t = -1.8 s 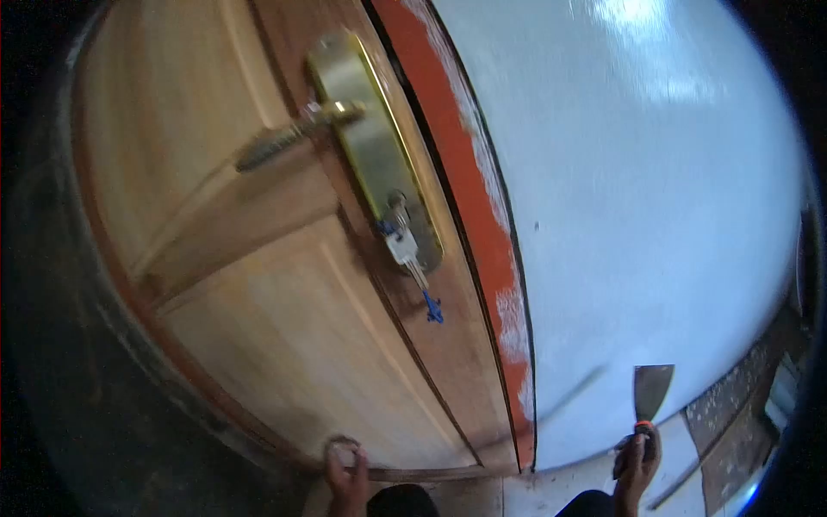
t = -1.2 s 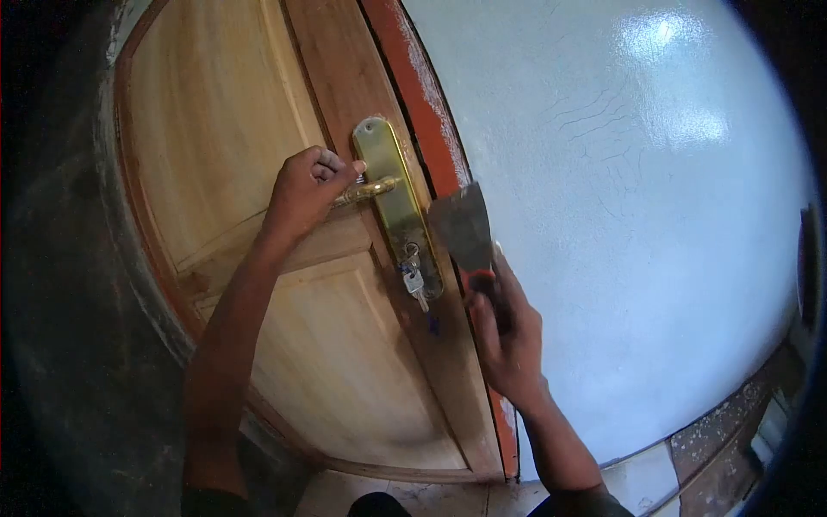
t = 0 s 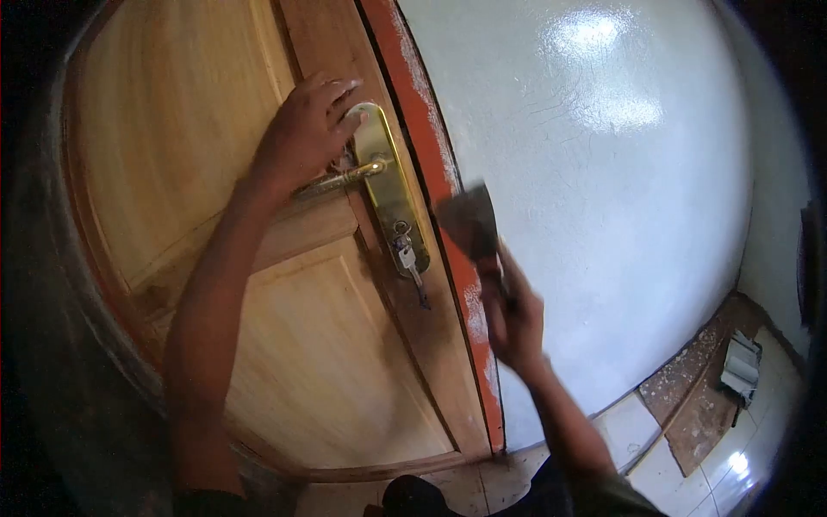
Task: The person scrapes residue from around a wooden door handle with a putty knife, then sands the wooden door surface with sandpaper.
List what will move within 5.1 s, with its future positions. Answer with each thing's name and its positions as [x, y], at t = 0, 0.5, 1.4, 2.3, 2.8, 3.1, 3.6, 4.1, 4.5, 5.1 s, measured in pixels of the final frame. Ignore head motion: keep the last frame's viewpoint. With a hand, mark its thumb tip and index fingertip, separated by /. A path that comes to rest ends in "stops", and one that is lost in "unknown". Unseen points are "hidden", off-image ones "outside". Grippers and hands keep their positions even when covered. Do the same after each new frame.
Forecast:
putty knife with red and black handle: [477, 240] [461, 459] [473, 462] [478, 462] [471, 465] [472, 466] [488, 381] [449, 175] [461, 166] [435, 160]
left hand: [359, 113]/[349, 93] [379, 113]/[375, 99] [397, 110]/[400, 90] [384, 123]/[393, 117] [398, 129]/[397, 119] [401, 120]/[398, 113] [407, 115]/[401, 106] [405, 110]/[398, 103] [406, 108]/[399, 100] [405, 101]/[399, 95]
right hand: [487, 291]/[496, 249] [472, 478]/[475, 461] [482, 479]/[481, 467] [484, 478]/[485, 466] [481, 483]/[481, 470] [480, 484]/[480, 472] [496, 414]/[495, 397] [467, 222]/[471, 175] [468, 217]/[474, 175] [455, 214]/[451, 170]

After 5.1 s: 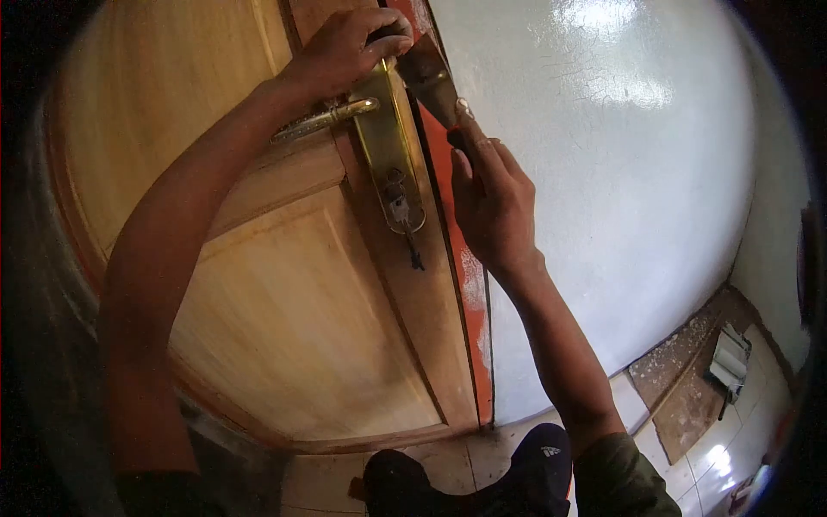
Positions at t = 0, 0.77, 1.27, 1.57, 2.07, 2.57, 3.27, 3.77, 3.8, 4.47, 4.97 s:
putty knife with red and black handle: [438, 98] [427, 121] [426, 82] [423, 85] [419, 111] [426, 77] [462, 163] [373, 95] [368, 97] [371, 87] outside
left hand: [406, 37]/[399, 33] [408, 35]/[399, 40] [398, 32]/[386, 35] [399, 34]/[387, 35] [408, 30]/[397, 34] [396, 9]/[386, 20] [375, 4]/[376, 14] [373, 9]/[370, 14] [374, 9]/[371, 15] [376, 8]/[376, 15] [384, 14]/[380, 16]
right hand: [458, 161]/[457, 111] [452, 196]/[443, 143] [449, 156]/[445, 109] [449, 156]/[441, 108] [448, 194]/[436, 136] [457, 154]/[445, 109] [475, 226]/[487, 174] [419, 115]/[411, 102] [417, 115]/[407, 101] [414, 95]/[415, 77] [495, 18]/[499, 26]

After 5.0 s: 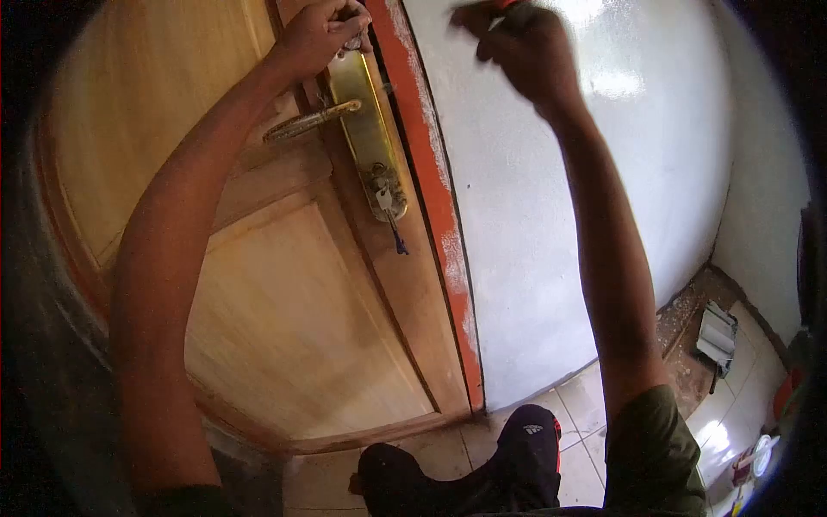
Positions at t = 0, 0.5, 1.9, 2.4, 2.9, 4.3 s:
putty knife with red and black handle: [504, 4] [341, 110] [432, 364] hidden hidden [454, 421]
crumpled scrap of clear plastic film: [351, 41] [350, 45] hidden hidden hidden [312, 86]
left hand: [367, 22]/[362, 23] [365, 22]/[364, 26] [357, 57]/[360, 43] unknown
right hand: [465, 25]/[469, 31] [394, 109]/[387, 97] [444, 374]/[440, 358] unknown

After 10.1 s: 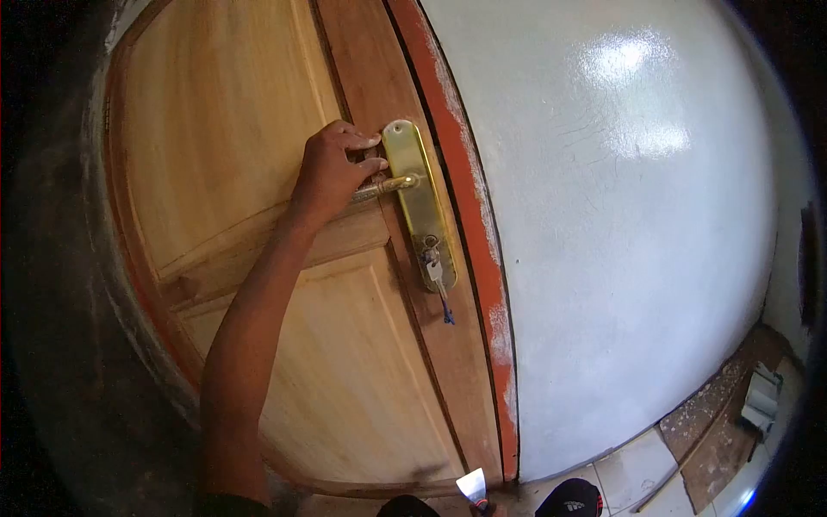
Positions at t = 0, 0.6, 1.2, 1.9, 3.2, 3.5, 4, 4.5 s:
putty knife with red and black handle: [476, 491] [451, 430] [406, 151] [398, 151] [457, 156] [448, 152] [418, 146] [406, 140]
crumpled scrap of clear plastic film: [362, 154] [379, 169] [372, 166] [373, 160] [373, 152] [364, 154] [368, 165] [372, 151]
left hand: [377, 158]/[371, 137] [370, 154]/[366, 152] [372, 167]/[373, 166] [369, 166]/[372, 149] [366, 165]/[376, 144] [368, 177]/[379, 151] [362, 173]/[373, 163] [374, 162]/[371, 142]
right hand: [465, 498]/[475, 486] [459, 464]/[464, 442] [441, 182]/[441, 177] [432, 182]/[431, 177] [496, 187]/[492, 176] [484, 181]/[478, 170] [455, 176]/[455, 169] [443, 169]/[444, 160]

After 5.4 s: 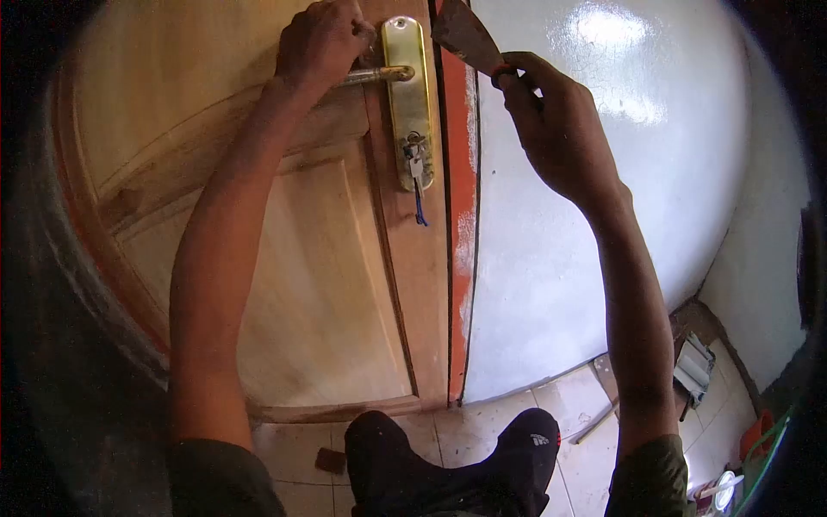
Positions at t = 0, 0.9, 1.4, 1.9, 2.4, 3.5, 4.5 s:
putty knife with red and black handle: [476, 47] [439, 33] [441, 24] [459, 34] [475, 42] [398, 35] [366, 30]
crumpled scrap of clear plastic film: hidden [360, 52] [362, 43] [351, 47] [339, 51] hidden hidden
left hand: [363, 29]/[349, 25] [356, 44]/[369, 44] [369, 49]/[356, 41] outside [351, 65]/[367, 40] [353, 65]/[365, 60] [359, 59]/[366, 49]
right hand: [508, 81]/[499, 69] [476, 72]/[466, 65] [470, 58]/[465, 43] [491, 74]/[479, 61] [504, 86]/[496, 70] [429, 46]/[418, 43] [406, 23]/[424, 39]

